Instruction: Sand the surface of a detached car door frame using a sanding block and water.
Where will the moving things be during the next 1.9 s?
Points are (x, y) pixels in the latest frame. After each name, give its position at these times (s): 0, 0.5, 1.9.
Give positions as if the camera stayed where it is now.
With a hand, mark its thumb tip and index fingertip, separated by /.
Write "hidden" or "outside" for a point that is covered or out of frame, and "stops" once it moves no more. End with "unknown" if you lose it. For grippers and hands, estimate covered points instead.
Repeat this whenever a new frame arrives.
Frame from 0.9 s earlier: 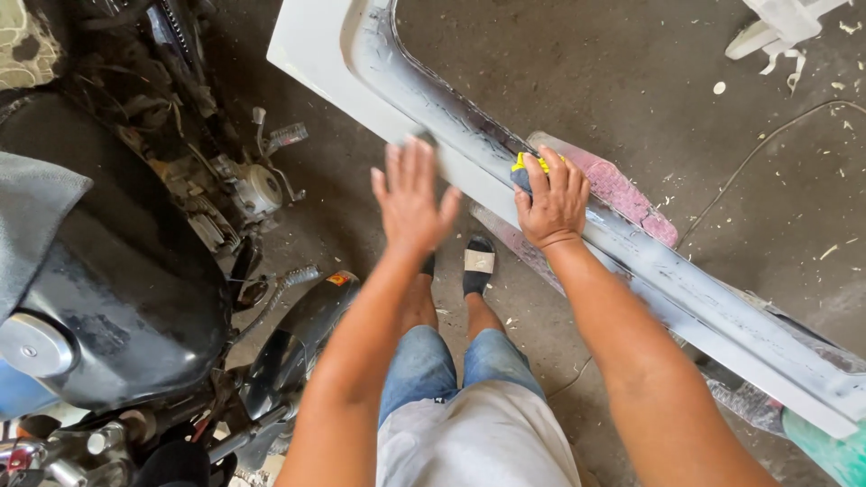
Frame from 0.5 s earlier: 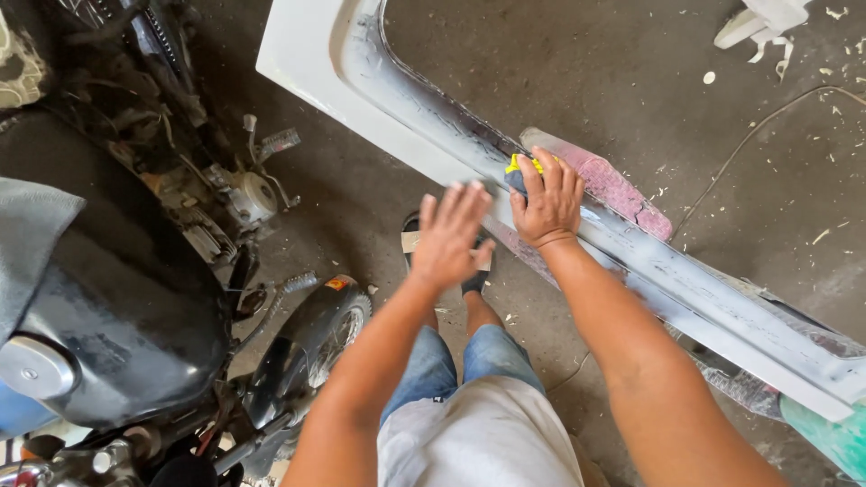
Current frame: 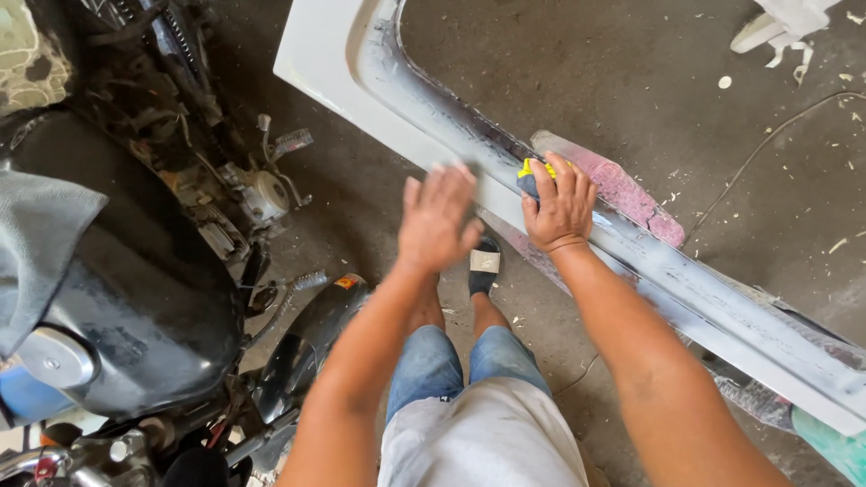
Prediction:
small dark gray sandpaper pad: (456, 179) (403, 139) (484, 200)
left hand: (478, 221)/(466, 172) (440, 180)/(406, 133) (492, 241)/(490, 190)

